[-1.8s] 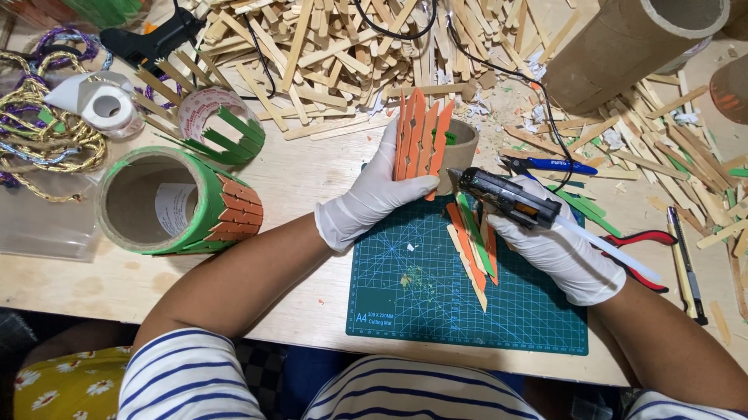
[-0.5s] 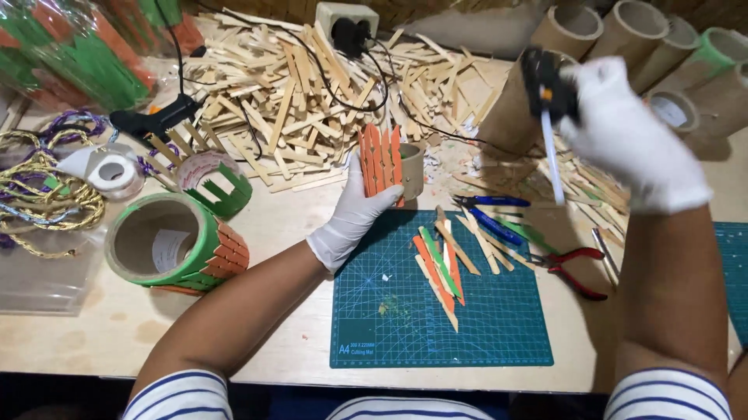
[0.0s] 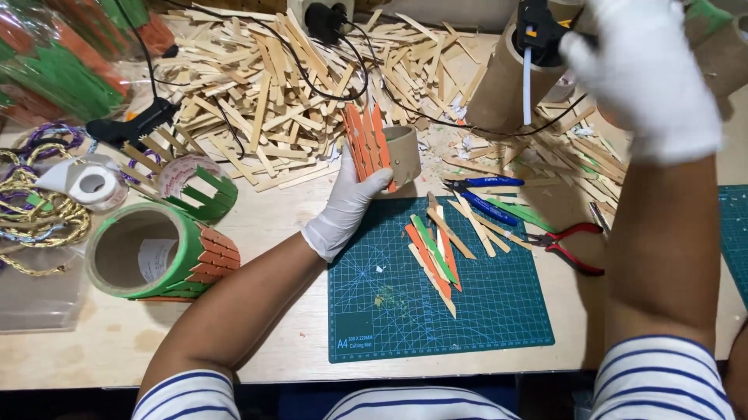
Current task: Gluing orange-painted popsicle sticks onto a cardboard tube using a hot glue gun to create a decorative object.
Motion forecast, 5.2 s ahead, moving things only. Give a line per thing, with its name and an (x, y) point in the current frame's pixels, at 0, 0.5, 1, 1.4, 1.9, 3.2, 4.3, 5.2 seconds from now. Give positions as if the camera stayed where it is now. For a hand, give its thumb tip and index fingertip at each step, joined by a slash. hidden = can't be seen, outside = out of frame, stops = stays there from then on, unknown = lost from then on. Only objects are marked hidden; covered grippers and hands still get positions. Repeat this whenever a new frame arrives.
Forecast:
short cardboard tube with orange sticks: (380, 149) (380, 151) (377, 147) (379, 151) (381, 152) (383, 152) (390, 160) (393, 162)
black hot glue gun: (542, 26) (552, 38) stops
green A4 cutting mat: (436, 274) (434, 272) (438, 217) (430, 222) stops
orange notched popsicle stick: (446, 249) (446, 249) (446, 249) (446, 249) (446, 249) (446, 249) (431, 205) (437, 155)
left hand: (390, 167)/(364, 129) (390, 171)/(370, 130) (389, 163)/(361, 122) (390, 164)/(369, 126) (387, 171)/(375, 130) (390, 170)/(372, 132) (402, 180)/(373, 135) (408, 185)/(376, 134)
right hand: (567, 48)/(561, 37) (417, 364)/(392, 352) (419, 303)/(400, 298) (455, 179)/(447, 150) (542, 191)/(531, 170) (525, 190)/(519, 160) (438, 216)/(436, 215) (443, 161)/(441, 145)

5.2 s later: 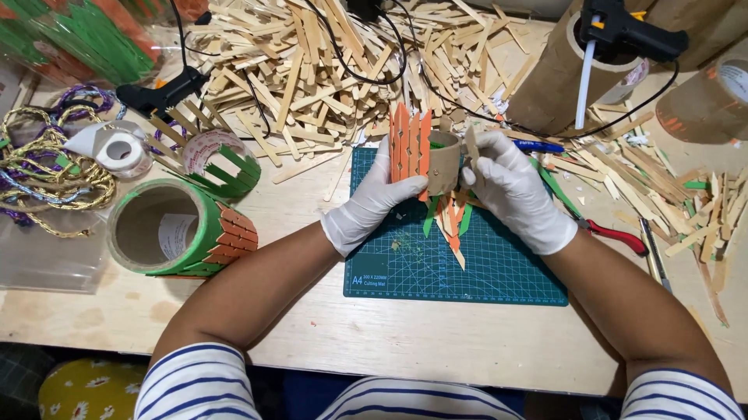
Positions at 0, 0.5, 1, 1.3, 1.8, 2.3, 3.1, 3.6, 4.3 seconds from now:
orange notched popsicle stick: (471, 152) (462, 161) (465, 161) (466, 165) (469, 166) (466, 170) (452, 154) (450, 155) (456, 150)
right hand: (476, 158)/(476, 140) (463, 165)/(470, 148) (461, 164)/(465, 147) (459, 173)/(468, 124) (455, 172)/(471, 109) (457, 181)/(474, 115) (445, 165)/(461, 97) (443, 165)/(454, 103) (451, 158)/(455, 110)

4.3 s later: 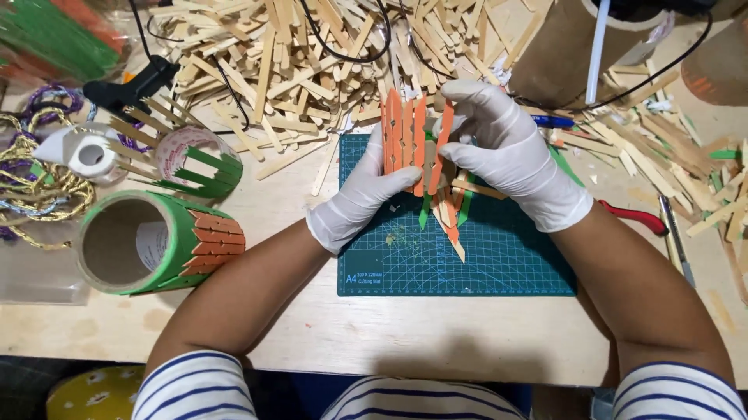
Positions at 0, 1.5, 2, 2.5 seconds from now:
right hand: (441, 149)/(443, 93) (432, 154)/(432, 102) (428, 156)/(429, 105) (426, 155)/(427, 106)

